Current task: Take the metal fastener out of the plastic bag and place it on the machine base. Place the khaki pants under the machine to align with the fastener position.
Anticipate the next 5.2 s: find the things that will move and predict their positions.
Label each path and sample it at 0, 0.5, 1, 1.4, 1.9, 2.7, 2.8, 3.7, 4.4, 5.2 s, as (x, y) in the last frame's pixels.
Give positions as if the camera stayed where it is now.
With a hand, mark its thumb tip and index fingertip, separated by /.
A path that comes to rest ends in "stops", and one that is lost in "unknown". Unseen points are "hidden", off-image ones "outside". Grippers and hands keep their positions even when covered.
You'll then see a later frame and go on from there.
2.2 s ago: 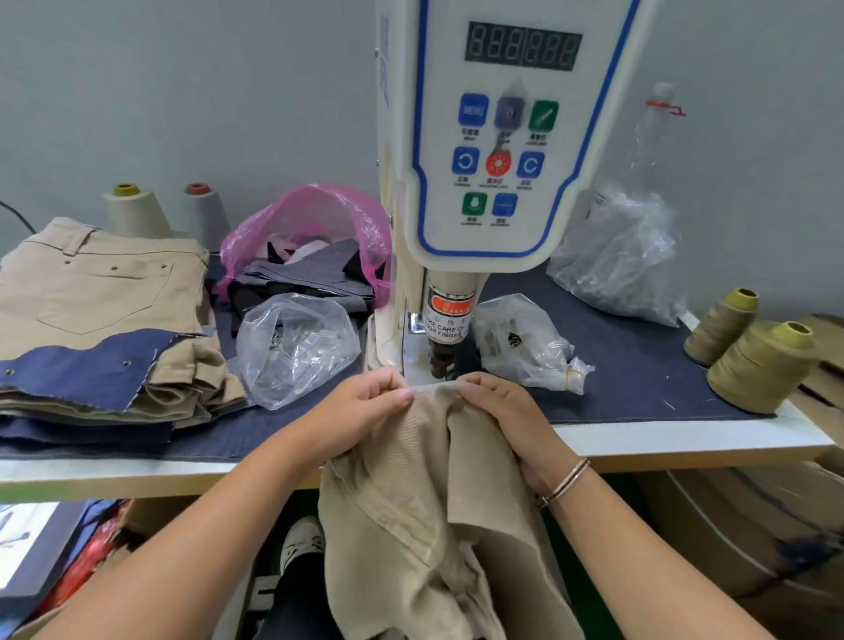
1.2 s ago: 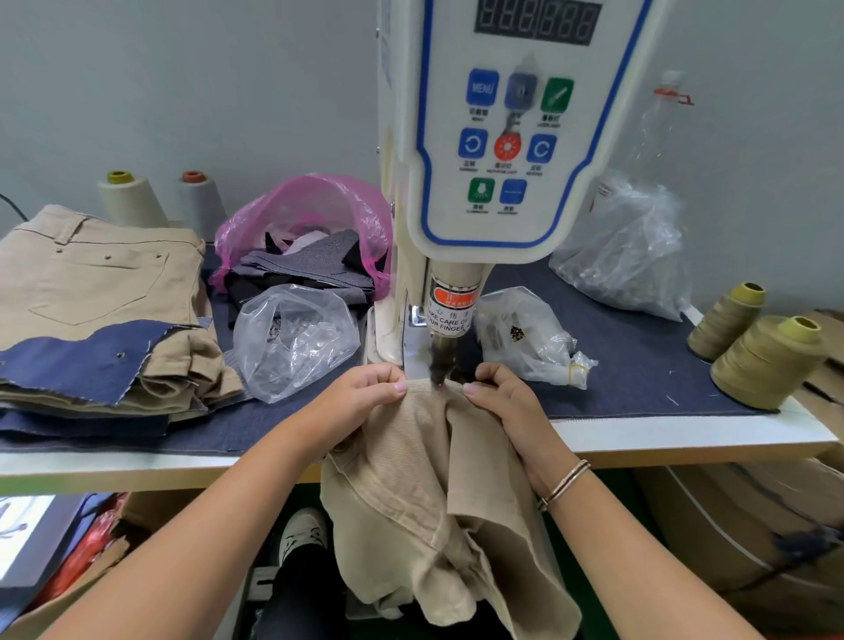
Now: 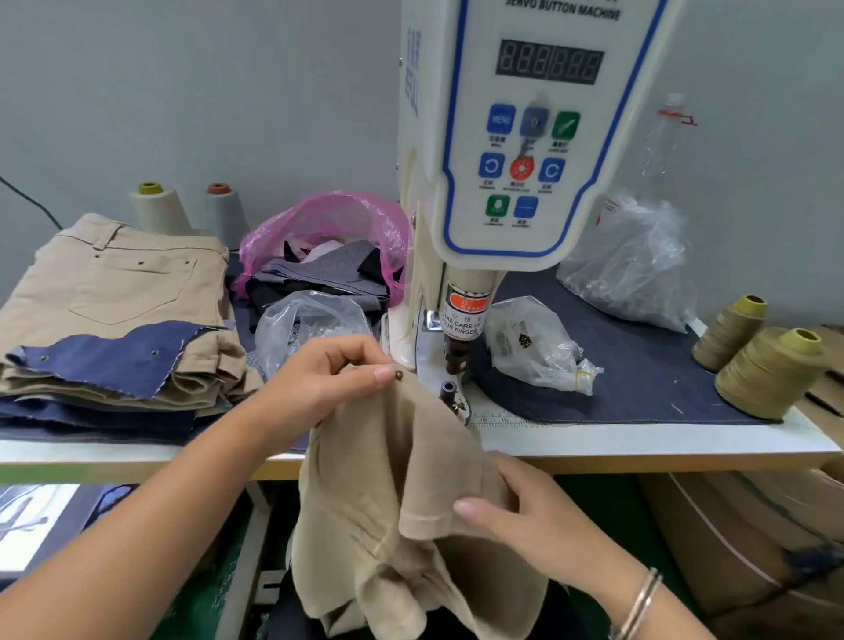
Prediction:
khaki pants: (402, 508) (378, 468) (300, 435) (315, 463) (313, 459) (319, 458) (319, 462) (320, 463) (311, 490) (317, 479)
metal fastener cap: hidden hidden hidden hidden hidden (493, 352) (461, 368) (452, 372) hidden hidden
left hand: (395, 374)/(388, 390) (357, 352)/(369, 313) (252, 328)/(264, 313) (300, 391)/(310, 387) (300, 388)/(306, 379) (299, 387)/(304, 383) (298, 386)/(304, 385) (299, 387)/(305, 383) (336, 397)/(350, 389) (316, 385)/(314, 392)
right hand: (447, 502)/(440, 457) (409, 320)/(373, 319) (519, 332)/(491, 358) (525, 335)/(524, 337) (526, 344)/(523, 343) (490, 353)/(488, 363) (461, 369)/(454, 382) (454, 370)/(435, 377) (343, 348)/(317, 358) (294, 337)/(290, 328)

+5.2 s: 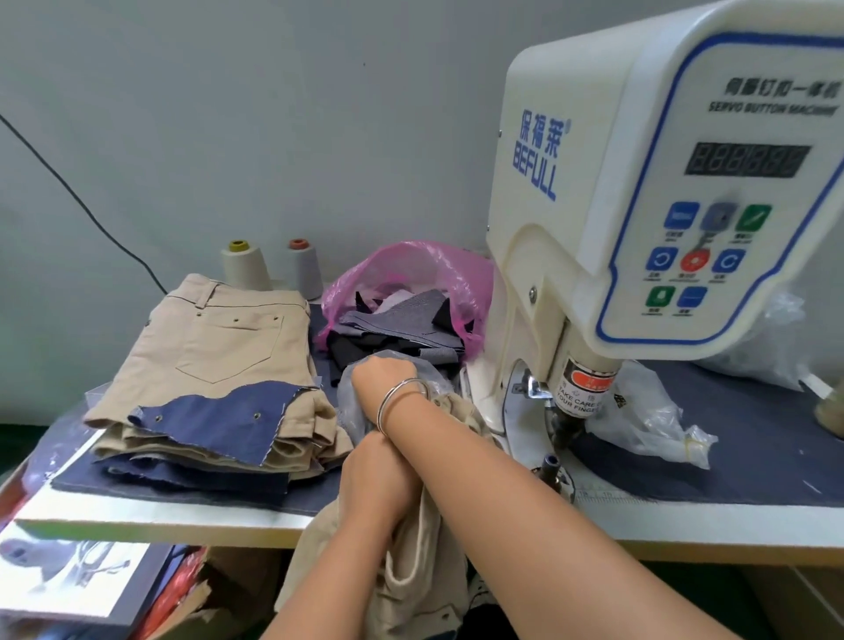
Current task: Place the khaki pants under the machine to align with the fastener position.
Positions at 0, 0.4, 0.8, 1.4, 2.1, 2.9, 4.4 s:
metal fastener tack: hidden hidden hidden hidden (380, 374) (568, 457) hidden
right hand: (374, 392)/(368, 383) (371, 385)/(364, 381) (375, 379)/(367, 375) (377, 381)/(369, 374) (380, 371)/(381, 386) (567, 458)/(573, 465) (397, 325)/(392, 340)

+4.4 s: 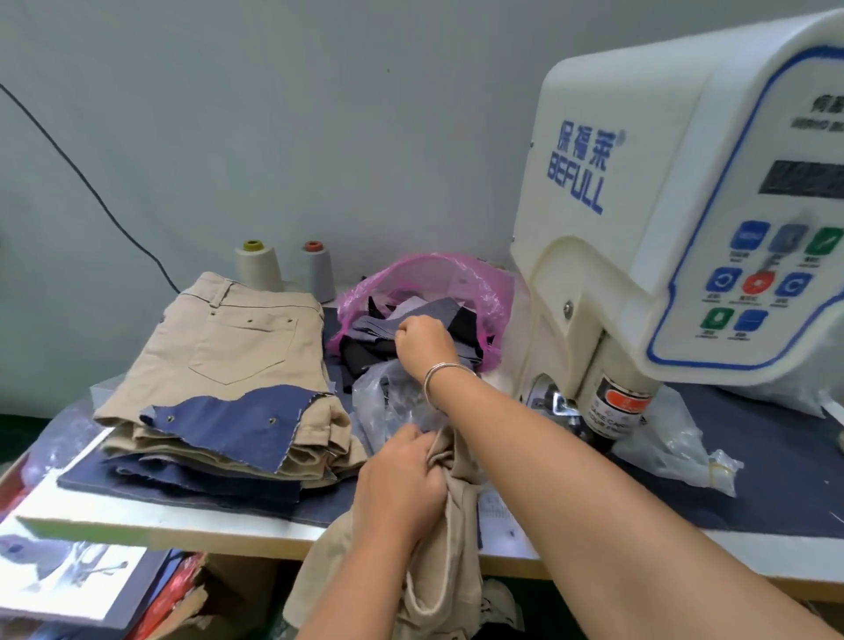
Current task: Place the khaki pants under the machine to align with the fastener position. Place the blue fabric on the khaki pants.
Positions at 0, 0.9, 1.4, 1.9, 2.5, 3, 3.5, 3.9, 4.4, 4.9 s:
khaki pants: (429, 554) (429, 551) (402, 526) (397, 567) (333, 555) outside outside outside outside (527, 607)
blue fabric piece: hidden (408, 287) (462, 611) (475, 514) (435, 486) (631, 606) outside (628, 548) (652, 567) (549, 511)
left hand: (432, 459)/(431, 465) (429, 457)/(426, 459) (396, 434)/(410, 433) (435, 521)/(419, 495) (273, 435)/(258, 440) (535, 456)/(545, 515) (578, 555)/(541, 556) (556, 529)/(543, 480) (537, 550)/(538, 529) (472, 470)/(467, 474)
right hand: (412, 332)/(407, 348) (429, 258)/(422, 275) (462, 552)/(458, 552) (414, 470)/(405, 465) (386, 444)/(402, 453) (535, 489)/(612, 523) (564, 541)/(637, 576) (721, 589)/(793, 582) (721, 518)/(709, 526) (605, 479)/(603, 493)

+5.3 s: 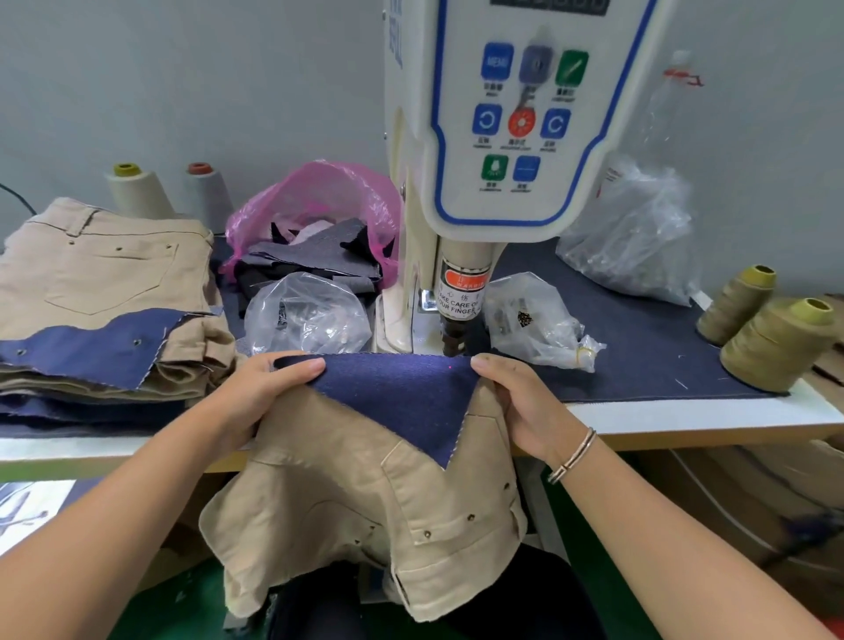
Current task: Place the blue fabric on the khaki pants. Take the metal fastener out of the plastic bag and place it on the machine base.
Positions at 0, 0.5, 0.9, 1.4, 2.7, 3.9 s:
khaki pants: (376, 482) (378, 479) (380, 477) (439, 488) (377, 513) (380, 518)
blue fabric piece: (406, 396) (405, 396) (407, 397) (481, 413) (432, 448) (430, 451)
metal fastener cap: hidden hidden (450, 371) (525, 392) (476, 461) (480, 462)
left hand: (327, 366)/(339, 369) (325, 368)/(334, 373) (335, 376)/(337, 376) (390, 378)/(384, 393) stops
right hand: (465, 359)/(463, 371) (464, 364)/(457, 363) (469, 364)/(468, 368) (549, 380)/(542, 382) (529, 321)/(525, 319) (454, 356)/(441, 363)

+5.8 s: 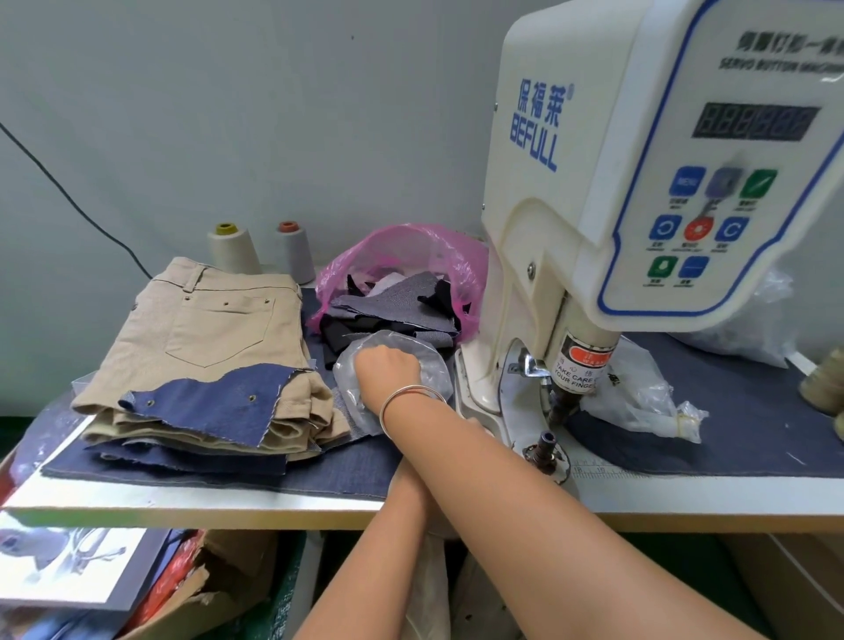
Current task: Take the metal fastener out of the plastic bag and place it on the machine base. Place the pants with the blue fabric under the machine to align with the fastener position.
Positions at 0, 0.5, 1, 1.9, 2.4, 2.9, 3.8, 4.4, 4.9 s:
khaki pants: hidden hidden (468, 587) (475, 593) (498, 604) (564, 571) (562, 568) (493, 597) (488, 597)
blue fabric piece: hidden hidden (514, 519) (533, 518) (564, 514) (587, 465) (591, 465) (538, 514) (537, 517)
metal fastener cap: hidden hidden hidden hidden hidden hidden (545, 434) (505, 460) (503, 460)
metal fastener tack: hidden hidden (523, 472) (565, 435) (561, 441) hidden hidden hidden hidden
right hand: (376, 384)/(370, 368) (373, 397)/(369, 372) (510, 476)/(508, 478) (560, 438)/(556, 421) (562, 496)/(556, 502) (581, 438)/(573, 440) (593, 437)/(579, 437) (630, 365)/(616, 370) (608, 376)/(600, 376)

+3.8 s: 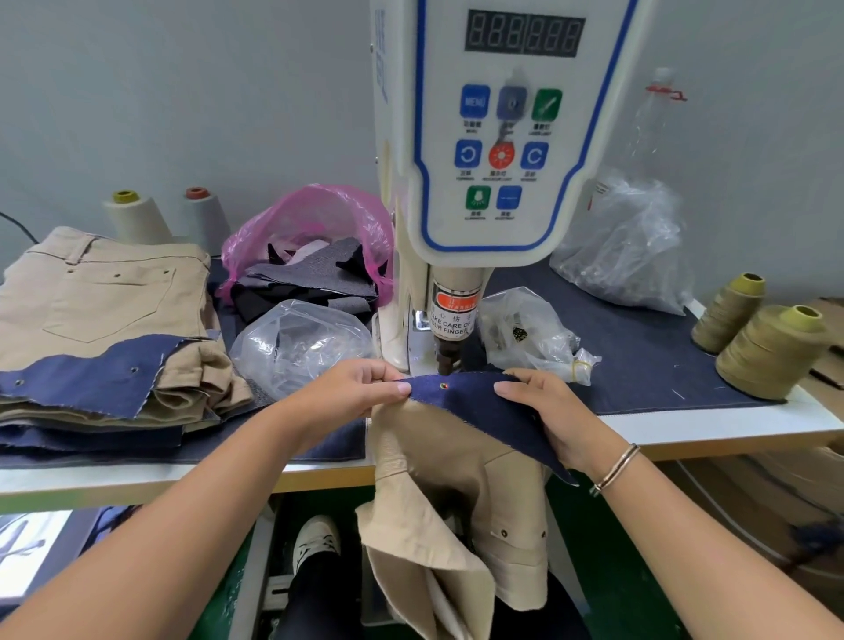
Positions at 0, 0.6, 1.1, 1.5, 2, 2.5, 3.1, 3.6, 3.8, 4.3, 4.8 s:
khaki pants: (455, 508) (392, 542) (388, 543) stops
blue fabric piece: (485, 412) (439, 462) stops
metal fastener cap: (444, 387) (409, 415) stops
metal fastener cap: hidden hidden hidden hidden (519, 326) (466, 366) (505, 370) hidden hidden hidden (489, 375)
left hand: (409, 388)/(412, 397) (388, 402)/(388, 404) stops
right hand: (488, 386)/(477, 387) (531, 317)/(520, 323) (518, 330)/(514, 331) (519, 328)/(523, 340) (521, 318)/(522, 328) (468, 365)/(470, 373) (505, 369)/(504, 374) (509, 378)/(506, 381) (509, 378)/(504, 376) (502, 375)/(496, 367) (485, 380)/(487, 393)

